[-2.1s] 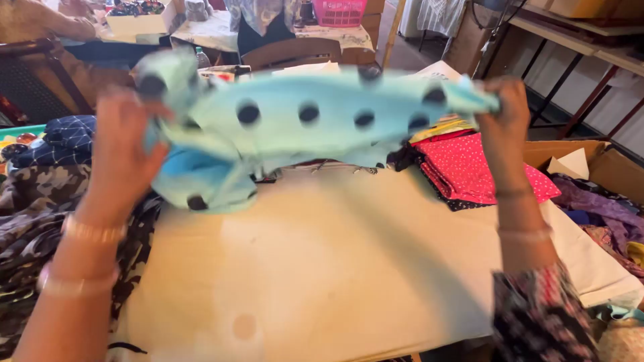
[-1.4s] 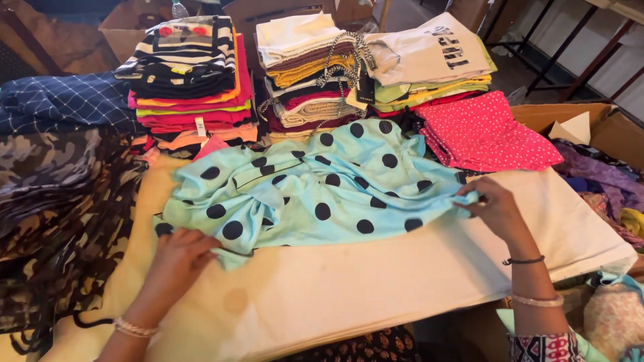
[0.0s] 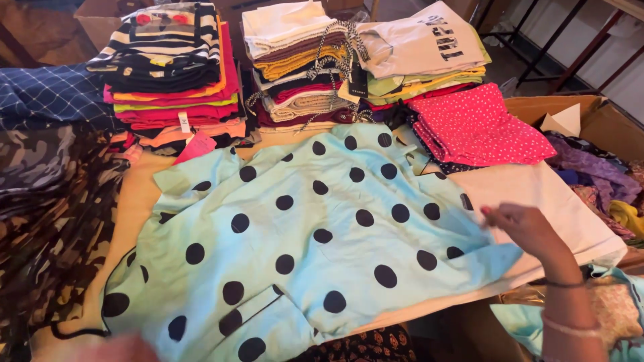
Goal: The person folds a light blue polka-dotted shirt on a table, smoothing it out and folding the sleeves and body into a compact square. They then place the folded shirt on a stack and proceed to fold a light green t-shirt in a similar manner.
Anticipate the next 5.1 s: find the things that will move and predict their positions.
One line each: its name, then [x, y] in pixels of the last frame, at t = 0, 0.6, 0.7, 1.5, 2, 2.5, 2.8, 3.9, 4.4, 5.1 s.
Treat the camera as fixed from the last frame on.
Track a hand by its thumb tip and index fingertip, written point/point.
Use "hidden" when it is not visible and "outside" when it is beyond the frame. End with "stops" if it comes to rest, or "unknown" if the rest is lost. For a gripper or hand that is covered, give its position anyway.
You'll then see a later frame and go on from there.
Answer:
light blue polka-dotted shirt: [302, 241] [305, 237] [307, 236] [310, 236] [310, 234] [313, 233] [313, 234] [298, 230] [299, 238] [307, 228]
right hand: [485, 215]/[488, 226] [402, 171]/[398, 156] [418, 163]/[410, 152] [427, 158]/[419, 146] [399, 169]/[405, 151] [422, 165]/[416, 155] [402, 160]/[405, 148] [395, 137]/[388, 120] [344, 170]/[342, 159] [449, 206]/[462, 194]

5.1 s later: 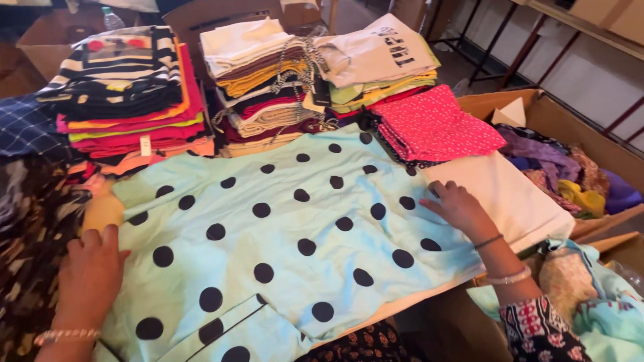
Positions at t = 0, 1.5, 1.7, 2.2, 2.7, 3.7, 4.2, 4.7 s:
light blue polka-dotted shirt: [287, 241] [289, 243] [288, 245] [293, 243] [295, 245] [290, 260] [285, 258] [278, 254]
left hand: [134, 255]/[112, 240] [114, 331]/[112, 296] [205, 294]/[201, 261] [215, 244]/[207, 214] [162, 229]/[154, 206] [183, 199]/[169, 174] [155, 184]/[142, 177] [131, 164]/[118, 164]
right hand: [422, 204]/[433, 192] [452, 212]/[456, 213] [424, 189]/[431, 187] [432, 188]/[441, 177] [418, 204]/[423, 185] [372, 204]/[373, 189] [346, 162]/[338, 145] [354, 157]/[355, 145]

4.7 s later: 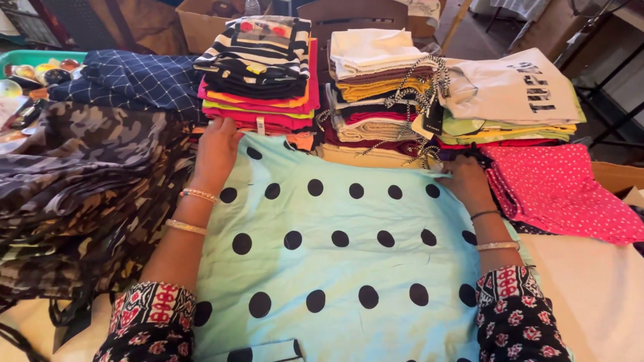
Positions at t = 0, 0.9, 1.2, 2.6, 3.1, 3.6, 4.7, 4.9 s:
light blue polka-dotted shirt: [337, 256] [350, 301] [347, 303] [341, 291] [334, 276] [333, 273] [334, 273] [326, 270]
left hand: [239, 134]/[230, 131] [224, 292]/[226, 284] [226, 316]/[228, 306] [219, 221]/[215, 214] [220, 177]/[215, 171] [204, 187]/[209, 178] [232, 184]/[231, 174] [283, 229]/[289, 199]
right hand: [437, 183]/[442, 172] [490, 259]/[487, 246] [498, 266]/[506, 255] [460, 231]/[456, 206] [461, 210]/[466, 203] [460, 206]/[457, 198] [464, 207]/[456, 195] [465, 205]/[456, 192]

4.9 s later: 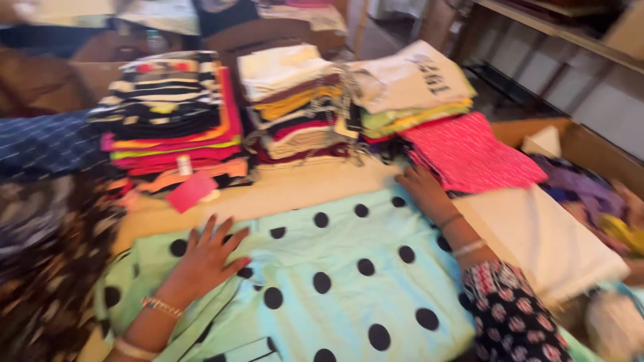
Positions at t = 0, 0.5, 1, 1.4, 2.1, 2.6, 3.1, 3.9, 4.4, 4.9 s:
light blue polka-dotted shirt: [297, 287] [306, 273] [307, 271] [302, 274] [307, 275] [306, 287] [308, 293] stops
left hand: [244, 258]/[243, 227] [247, 264]/[250, 229] [247, 264]/[249, 229] [248, 265]/[250, 230] [248, 263]/[250, 231] [235, 258]/[227, 224] [161, 229]/[161, 217] [223, 292]/[197, 280] [202, 275]/[216, 261] [204, 232]/[199, 213]
right hand: [410, 189]/[399, 179] [435, 200]/[442, 199] [396, 218]/[397, 195] [397, 199]/[390, 191] [456, 221]/[450, 221] [405, 221]/[409, 198] [349, 219]/[343, 201] [333, 227]/[321, 203] [328, 230]/[316, 205] [313, 250]/[297, 223]

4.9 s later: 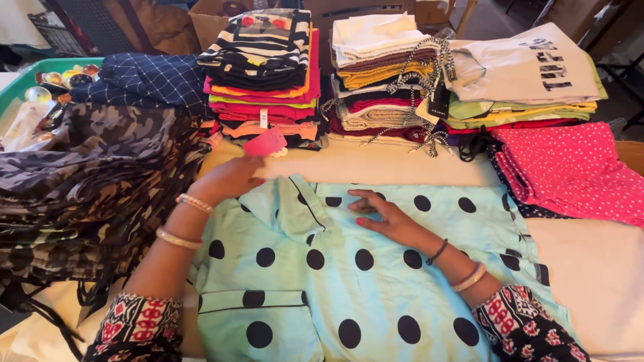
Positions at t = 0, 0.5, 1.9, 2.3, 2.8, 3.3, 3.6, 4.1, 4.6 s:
light blue polka-dotted shirt: [347, 265] [352, 262] [350, 262] [347, 267] [344, 253] stops
left hand: [264, 182]/[263, 164] [238, 195]/[235, 189] [237, 176]/[234, 172] [266, 200]/[252, 195] [252, 195]/[238, 192] [264, 196]/[255, 185] [346, 208]/[348, 184] [359, 226]/[370, 197] [359, 225]/[370, 197]
right hand: [359, 223]/[350, 194] [328, 235]/[313, 212] [336, 221]/[326, 204] [324, 239]/[319, 204] [400, 228]/[398, 195] [496, 233]/[504, 207] [516, 241]/[527, 229] [544, 252]/[549, 252] [542, 251]/[548, 250]

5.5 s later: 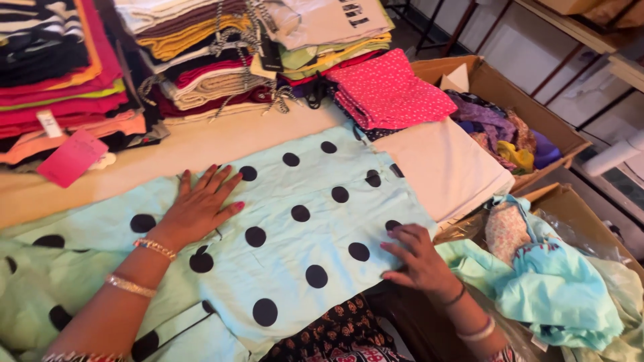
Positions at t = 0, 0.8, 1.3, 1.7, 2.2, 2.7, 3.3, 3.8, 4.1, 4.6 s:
light blue polka-dotted shirt: [231, 246] [227, 238] [226, 242] [234, 239] [222, 244] [224, 221] [234, 223] [236, 230] [236, 230] [226, 236]
left hand: [239, 208]/[238, 176] [240, 209]/[238, 177] [241, 213]/[239, 181] [195, 296]/[175, 262] outside outside [46, 345]/[19, 347] outside [14, 354]/outside [70, 280]/[51, 267]
right hand: [385, 272]/[385, 242] [382, 166]/[377, 156] [337, 160]/[341, 153] [335, 160]/[339, 150] [338, 158]/[343, 149] [343, 139]/[349, 135] [355, 142]/[349, 133] [352, 149]/[349, 141] [353, 148]/[354, 142] [352, 144]/[347, 141]

